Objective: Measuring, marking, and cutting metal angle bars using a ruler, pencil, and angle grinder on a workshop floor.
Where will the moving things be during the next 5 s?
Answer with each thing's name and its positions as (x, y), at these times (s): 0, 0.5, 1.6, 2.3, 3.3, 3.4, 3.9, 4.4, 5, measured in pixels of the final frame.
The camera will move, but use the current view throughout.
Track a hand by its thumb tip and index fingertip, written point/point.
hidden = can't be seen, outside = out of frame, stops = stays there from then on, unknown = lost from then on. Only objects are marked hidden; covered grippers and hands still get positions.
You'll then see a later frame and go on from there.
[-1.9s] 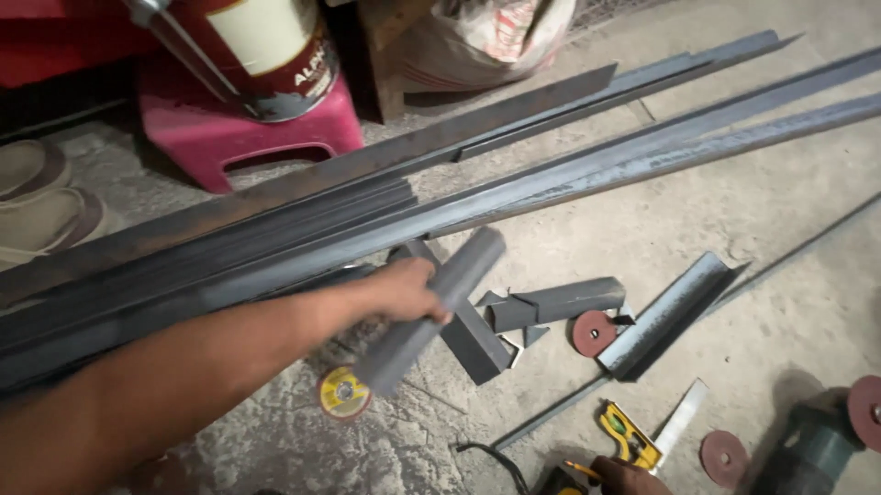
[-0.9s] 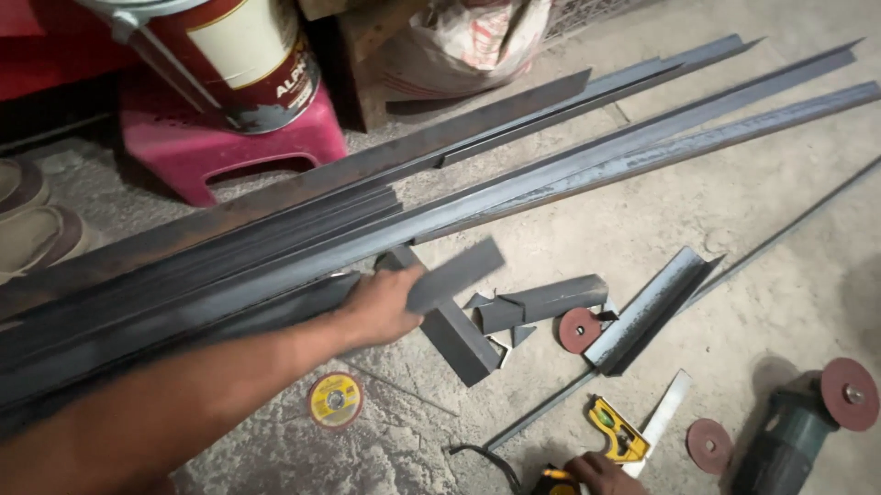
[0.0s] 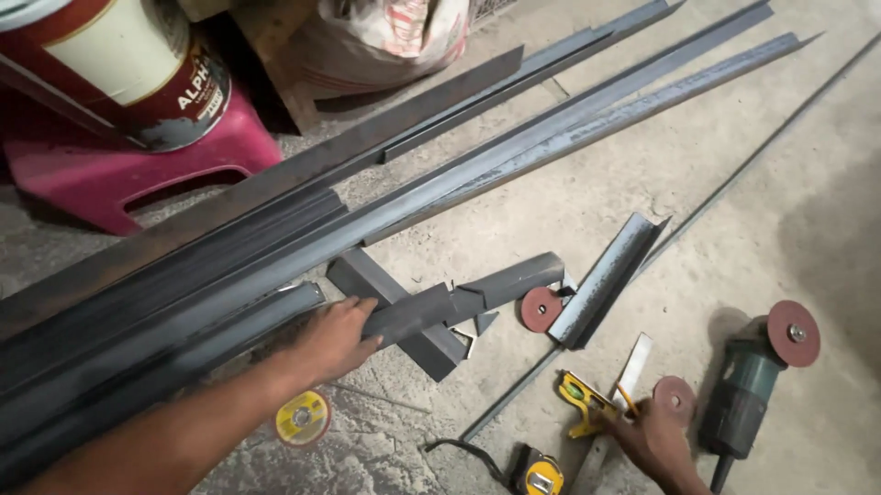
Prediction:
short grey angle bar: (372, 327) (369, 330) (369, 323) (373, 343) (383, 345) (382, 345) (382, 344) (393, 329) (394, 329)
yellow combination square: (603, 407) (620, 405) (466, 307) (453, 322) (475, 308) (471, 308) (465, 301) (495, 301) (500, 306)
yellow pencil: (628, 400) (661, 414) (527, 322) (476, 352) (482, 349) stops
left hand: (379, 343)/(373, 309) (365, 327)/(368, 298) (430, 329)/(422, 304) (388, 365)/(409, 320) (391, 370)/(432, 326) (391, 368)/(434, 326) (383, 363)/(438, 327) (379, 357)/(435, 319) (381, 357)/(436, 320)
right hand: (596, 410)/(625, 423) (632, 427)/(625, 417) (483, 345)/(478, 340) (447, 358)/(445, 361) (450, 349)/(446, 360) (450, 349)/(446, 359) (448, 350)/(446, 364) (454, 343)/(447, 352) (456, 346)/(447, 350)

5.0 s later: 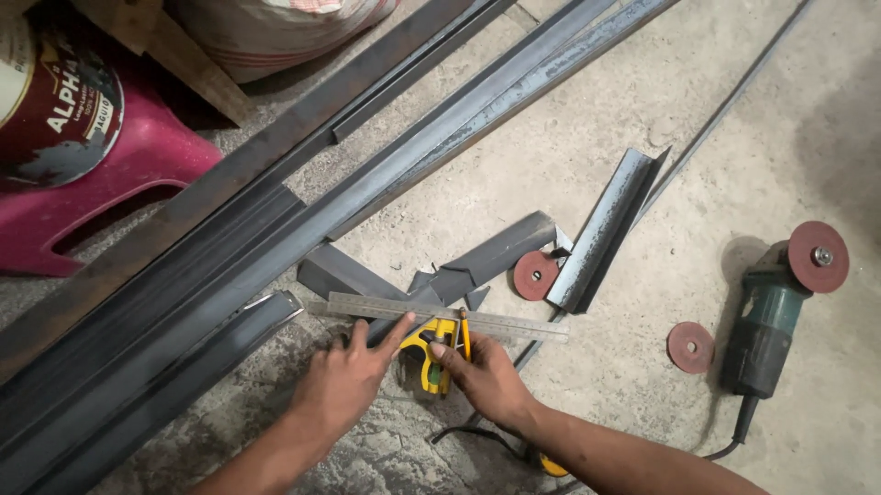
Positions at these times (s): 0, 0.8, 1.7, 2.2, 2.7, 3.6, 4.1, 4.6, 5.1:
yellow pencil: (465, 337) (465, 337) (464, 337) (480, 360) (476, 297) (432, 305) (436, 305) (431, 303) (468, 288)
right hand: (432, 347)/(426, 349) (430, 346)/(432, 356) (428, 346)/(428, 356) (453, 365)/(459, 352) (476, 295)/(468, 298) (427, 307)/(424, 310) (434, 313)/(425, 309) (428, 309)/(420, 308) (453, 304)/(453, 306)

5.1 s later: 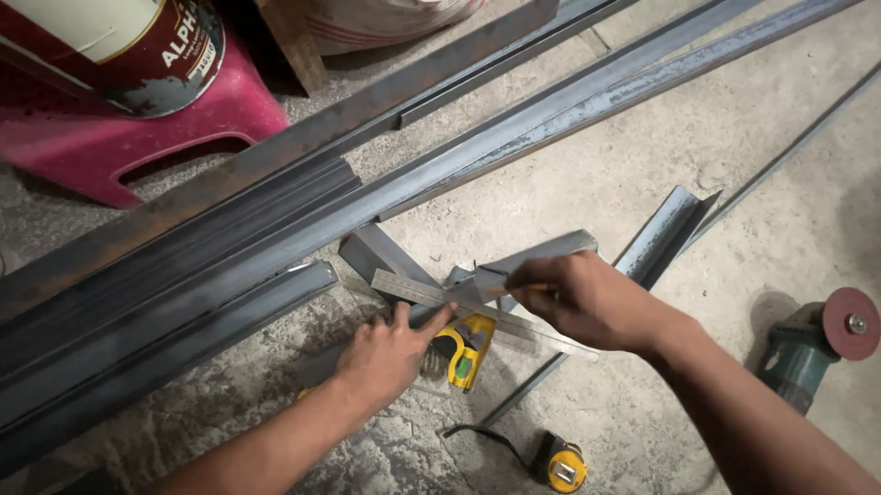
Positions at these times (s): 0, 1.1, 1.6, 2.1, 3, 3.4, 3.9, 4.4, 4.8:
short grey angle bar: (399, 325) (400, 325) (401, 325) (404, 327) (404, 326) (408, 324) (396, 318) (398, 315) (400, 304)
yellow combination square: (468, 333) (469, 332) (466, 332) (468, 332) (467, 332) (472, 328) (531, 390) (586, 448) (627, 490)
yellow pencil: (531, 287) (532, 294) (498, 291) (554, 293) (570, 386) (517, 354) (578, 378) (629, 397) (663, 410)
left hand: (388, 345)/(451, 307) (413, 346)/(444, 315) (415, 347)/(442, 318) (415, 347)/(449, 310) (414, 339)/(452, 302) (421, 343)/(447, 295) (396, 344)/(387, 296) (391, 330)/(406, 295) (402, 324)/(404, 284)
right hand: (515, 300)/(511, 303) (513, 301)/(497, 302) (492, 297)/(480, 294) (543, 301)/(530, 303) (505, 357)/(552, 388) (480, 353)/(477, 371) unknown

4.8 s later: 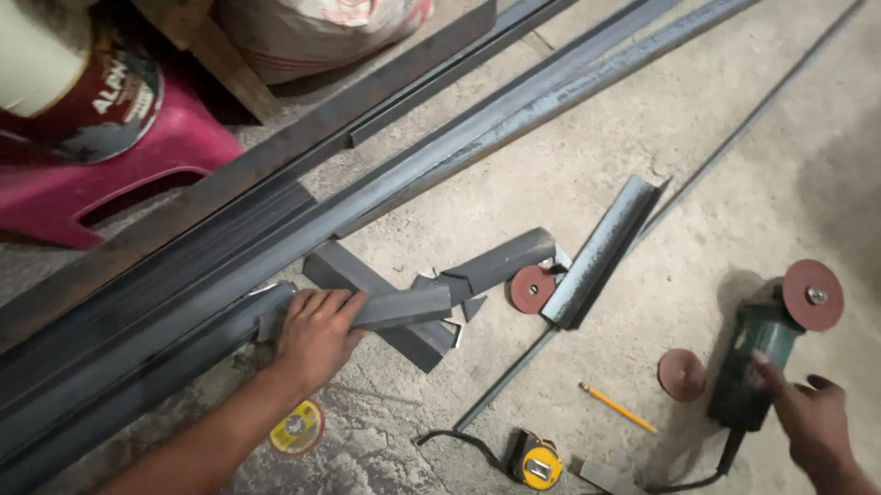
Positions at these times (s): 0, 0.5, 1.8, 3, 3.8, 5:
short grey angle bar: (357, 312) (344, 316) (352, 320) (348, 329) stops
teal angle grinder: (761, 348) (736, 339) (608, 334) (526, 360) (529, 359) (584, 333)
left hand: (365, 332)/(364, 293) (466, 377)/(465, 337) (340, 331)/(355, 295) (359, 351)/(366, 328) (359, 349)/(366, 330) (351, 343)/(360, 316)
right hand: (753, 372)/(781, 372) (705, 349)/(708, 362) (592, 348)/(587, 327) (527, 409)/(517, 361) (531, 406)/(528, 369) (576, 375)/(575, 340)

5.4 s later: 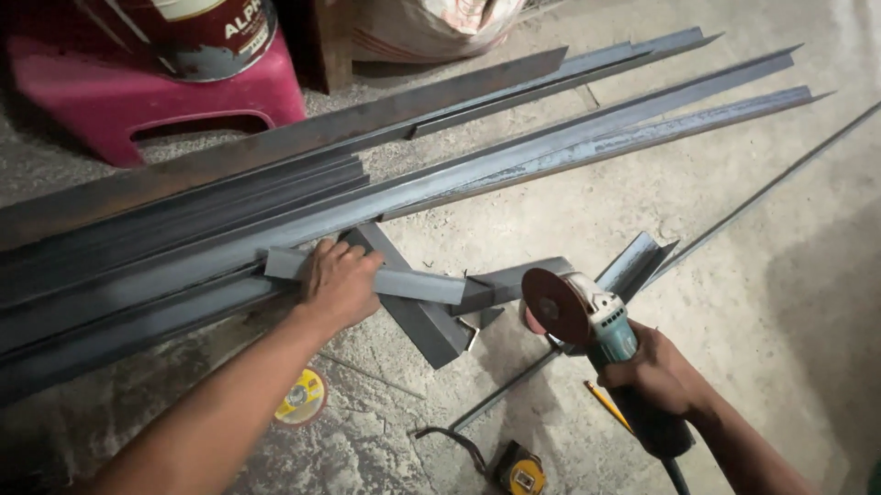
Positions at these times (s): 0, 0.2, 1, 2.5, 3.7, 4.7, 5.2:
teal angle grinder: (614, 344) (603, 341) (563, 344) (547, 338) (567, 340) (543, 333) (581, 319)
left hand: (363, 292)/(380, 268) (368, 285)/(382, 267) (375, 299)/(379, 272) (371, 295)/(377, 279) (373, 300)/(378, 278) (376, 295)/(380, 282) (375, 305)/(372, 289)
right hand: (605, 379)/(600, 351) (591, 376)/(587, 348) (557, 383)/(552, 335) (544, 379)/(543, 351) (560, 376)/(551, 340) (536, 365)/(533, 340) (554, 367)/(565, 331)

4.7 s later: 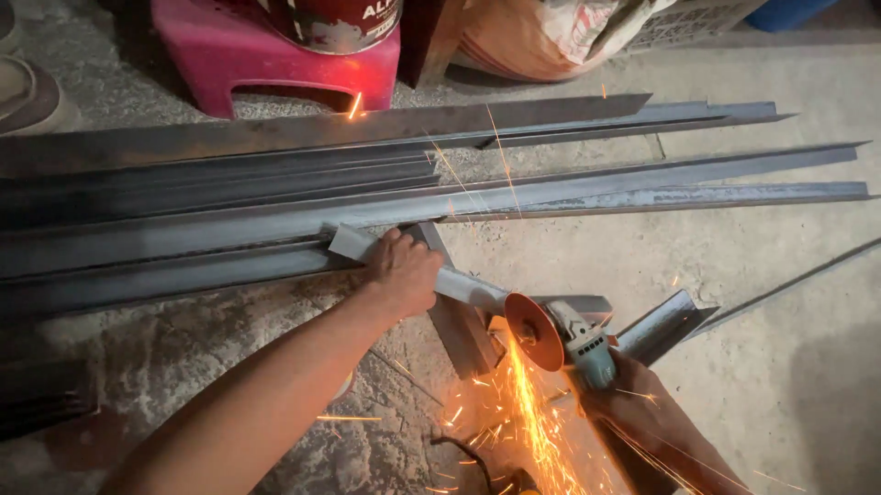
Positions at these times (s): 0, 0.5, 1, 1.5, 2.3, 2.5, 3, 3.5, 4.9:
teal angle grinder: (593, 364) (635, 360) (613, 377) (604, 373) (597, 364) (612, 363) (602, 377) (594, 374) (586, 349)
left hand: (425, 289)/(430, 278) (422, 299)/(421, 282) (426, 295)/(426, 279) (424, 288)/(431, 284) (425, 303)/(427, 286) (424, 302)/(426, 287) (417, 301)/(426, 283) (409, 300)/(423, 287) (421, 299)/(428, 281)
right hand: (582, 395)/(579, 369) (603, 401)/(612, 367) (600, 416)/(602, 375) (597, 414)/(592, 381) (595, 407)/(598, 381) (600, 405)/(598, 375) (597, 417)/(592, 386) (591, 417)/(587, 384) (579, 392)/(577, 371)

